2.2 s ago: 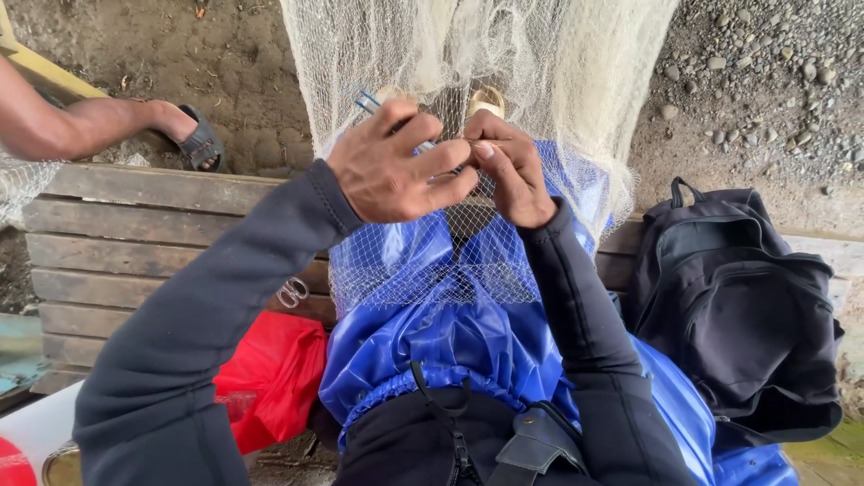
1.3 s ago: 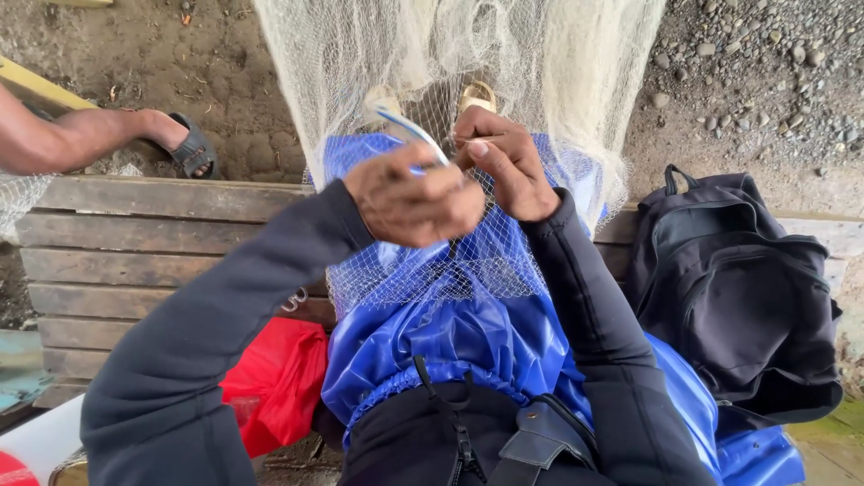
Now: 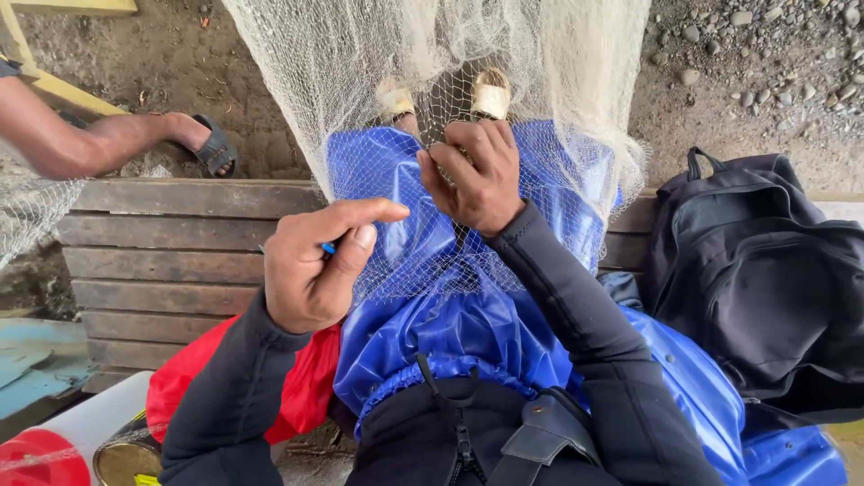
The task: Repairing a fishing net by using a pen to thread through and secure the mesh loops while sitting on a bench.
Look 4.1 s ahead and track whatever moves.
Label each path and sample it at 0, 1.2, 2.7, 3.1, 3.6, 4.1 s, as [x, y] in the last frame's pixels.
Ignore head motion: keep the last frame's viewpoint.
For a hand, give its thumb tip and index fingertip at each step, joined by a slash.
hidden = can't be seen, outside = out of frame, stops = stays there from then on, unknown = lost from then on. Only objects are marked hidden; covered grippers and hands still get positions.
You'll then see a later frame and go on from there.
blue netting needle: [328, 248] [348, 147] [411, 155] [435, 149] [426, 137] [370, 154]
left hand: [364, 224]/[402, 206] [372, 135]/[391, 118] [423, 155]/[431, 142] [435, 154]/[453, 130] [415, 143]/[433, 135] [393, 159]/[402, 170]
right hand: [426, 152]/[435, 161] [461, 158]/[443, 175] [462, 160]/[439, 170] [463, 164]/[444, 163] [445, 153]/[443, 153] [436, 148]/[437, 149]

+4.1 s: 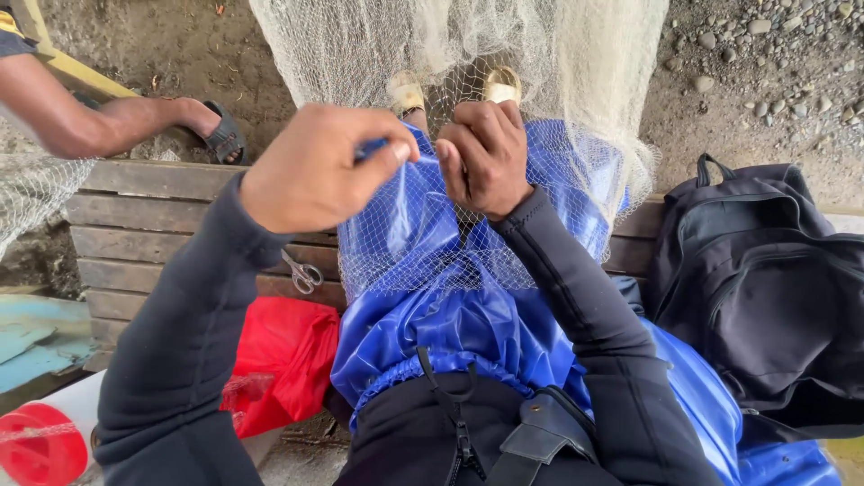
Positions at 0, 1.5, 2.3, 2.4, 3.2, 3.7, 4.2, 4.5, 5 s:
blue netting needle: [378, 143] [294, 105] [296, 82] [293, 82] [286, 76] [293, 75] [293, 88] [416, 295] [408, 214]
left hand: [401, 149]/[409, 161] [356, 81]/[408, 33] [355, 52]/[405, 3] [350, 50]/[398, 1] [339, 49]/[341, 55] [346, 43]/[351, 51] [382, 102]/[418, 51] [441, 274]/[465, 267] [382, 137]/[391, 128]
right hand: [443, 141]/[445, 142] [428, 135]/[442, 143] [427, 135]/[442, 146] [427, 135]/[441, 144] [426, 134]/[441, 145] [425, 137]/[440, 146] [423, 139]/[440, 146] [451, 159]/[446, 146] [472, 156]/[449, 155]

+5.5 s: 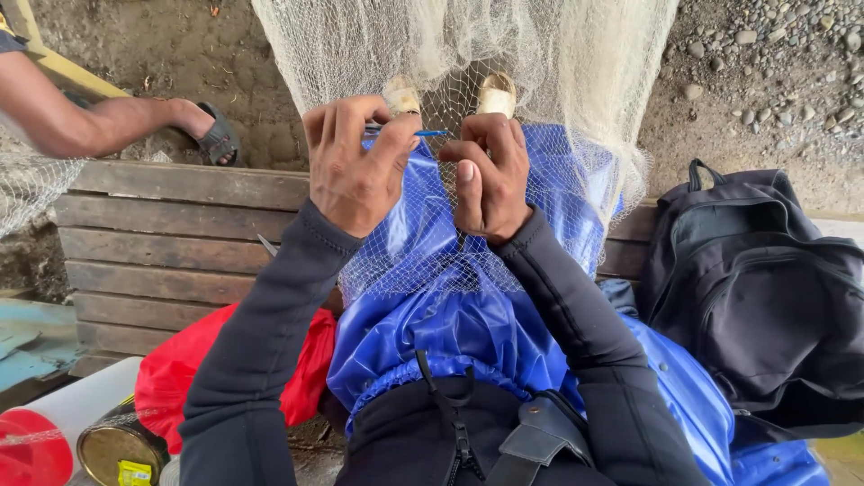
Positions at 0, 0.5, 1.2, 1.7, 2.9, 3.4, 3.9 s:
blue netting needle: [398, 132] [442, 133] [467, 141] [415, 135] [433, 206] [289, 175] [385, 243]
left hand: [414, 134]/[414, 124] [456, 129]/[461, 117] [476, 138]/[499, 123] [415, 148]/[457, 138] [459, 233]/[437, 182] [263, 168]/[324, 141] [407, 240]/[426, 220]
right hand: [469, 165]/[445, 161] [452, 172]/[447, 163] [430, 167]/[441, 151] [449, 147]/[440, 127] [438, 174]/[440, 138] [439, 143]/[440, 141] [440, 127]/[443, 130]

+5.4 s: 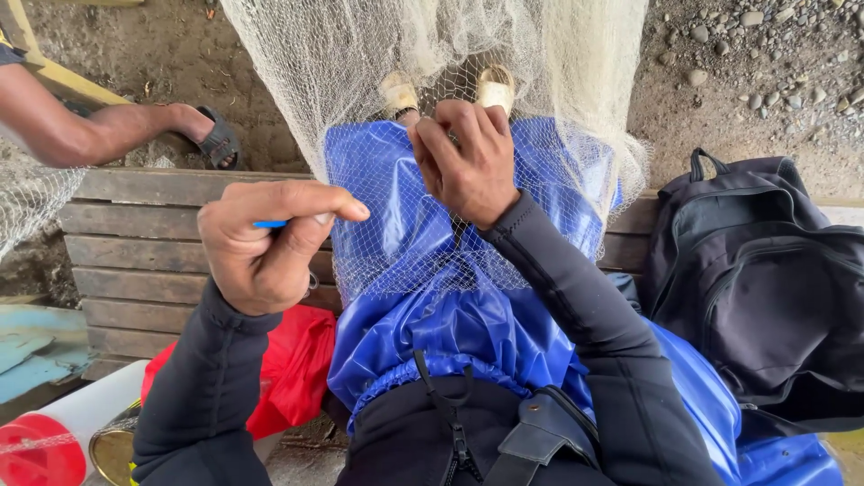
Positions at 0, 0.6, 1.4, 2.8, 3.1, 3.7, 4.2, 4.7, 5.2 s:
blue netting needle: [274, 223] [330, 170] [385, 118] [359, 120] [349, 121] [379, 128] [396, 141] [343, 198] [380, 239]
white fishing net: [470, 100] [469, 95] [457, 102] [435, 103] [437, 105] [432, 104] [435, 102] [449, 102] [464, 98]
left hand: [323, 202]/[352, 208] [428, 262]/[452, 237] [381, 109]/[396, 114] [352, 110]/[373, 113] [337, 112]/[360, 110] [373, 111]/[394, 130] [403, 165]/[425, 135] [361, 181]/[377, 180] [390, 222]/[405, 199]
right hand: [419, 130]/[423, 137] [426, 147]/[434, 135] [461, 144]/[434, 137] [400, 194]/[394, 135] [400, 197]/[393, 138] [467, 169]/[416, 157] [465, 154]/[404, 142] [417, 144]/[404, 132] [416, 127]/[418, 115]

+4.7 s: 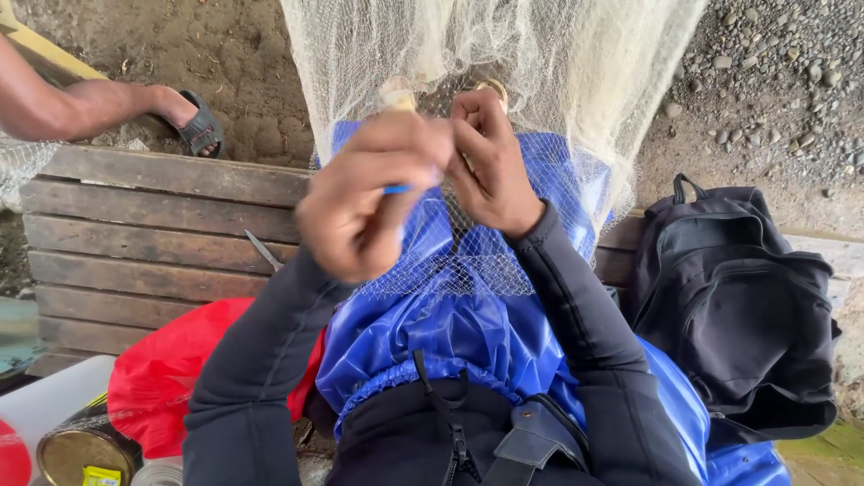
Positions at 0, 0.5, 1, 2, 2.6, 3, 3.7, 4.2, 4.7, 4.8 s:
blue netting needle: [397, 189] [400, 237] [388, 287] [459, 314] [441, 193] [429, 110] [422, 121] [435, 123] [378, 207] [369, 220]
white fishing net: [481, 108] [489, 106] [484, 106] [491, 109] [500, 116] [502, 112] [494, 105] stops
left hand: [415, 174]/[434, 174] [411, 220]/[427, 199] [435, 272]/[460, 267] [474, 313]/[487, 318] [392, 116]/[401, 103] [430, 110]/[412, 115] [438, 120]/[428, 121] [453, 126]/[457, 115] [362, 173]/[356, 133] [370, 200]/[381, 168]
right hand: [447, 146]/[431, 133] [440, 130]/[443, 119] [440, 125]/[447, 117] [455, 131]/[473, 123] [482, 121]/[475, 131] [480, 135]/[472, 139] [464, 152]/[455, 152] [446, 173]/[441, 154] [446, 133]/[455, 135] [445, 134]/[452, 135]

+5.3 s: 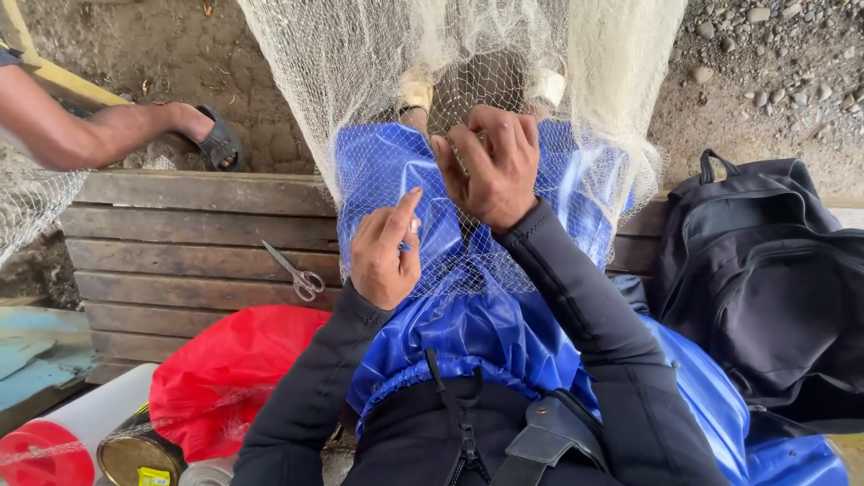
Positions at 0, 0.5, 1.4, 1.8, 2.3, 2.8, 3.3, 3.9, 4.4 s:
blue netting needle: [404, 247] [428, 261] [317, 178] [183, 195] [306, 157] [404, 127] [443, 128] [422, 215] [347, 110]
left hand: [408, 221]/[421, 189] [433, 235]/[443, 198] [282, 179]/[318, 170] [37, 215]/outside [367, 146]/[390, 144] [414, 128]/[406, 124] [440, 150]/[446, 113] [419, 224]/[426, 204] [415, 113]/[416, 127]
right hand: [441, 140]/[455, 141] [427, 152]/[454, 145] [473, 146]/[459, 161] [480, 141]/[464, 160] [475, 147]/[458, 162] [471, 149]/[460, 161] [464, 159]/[457, 162] [452, 157]/[451, 151] [447, 157]/[447, 152]

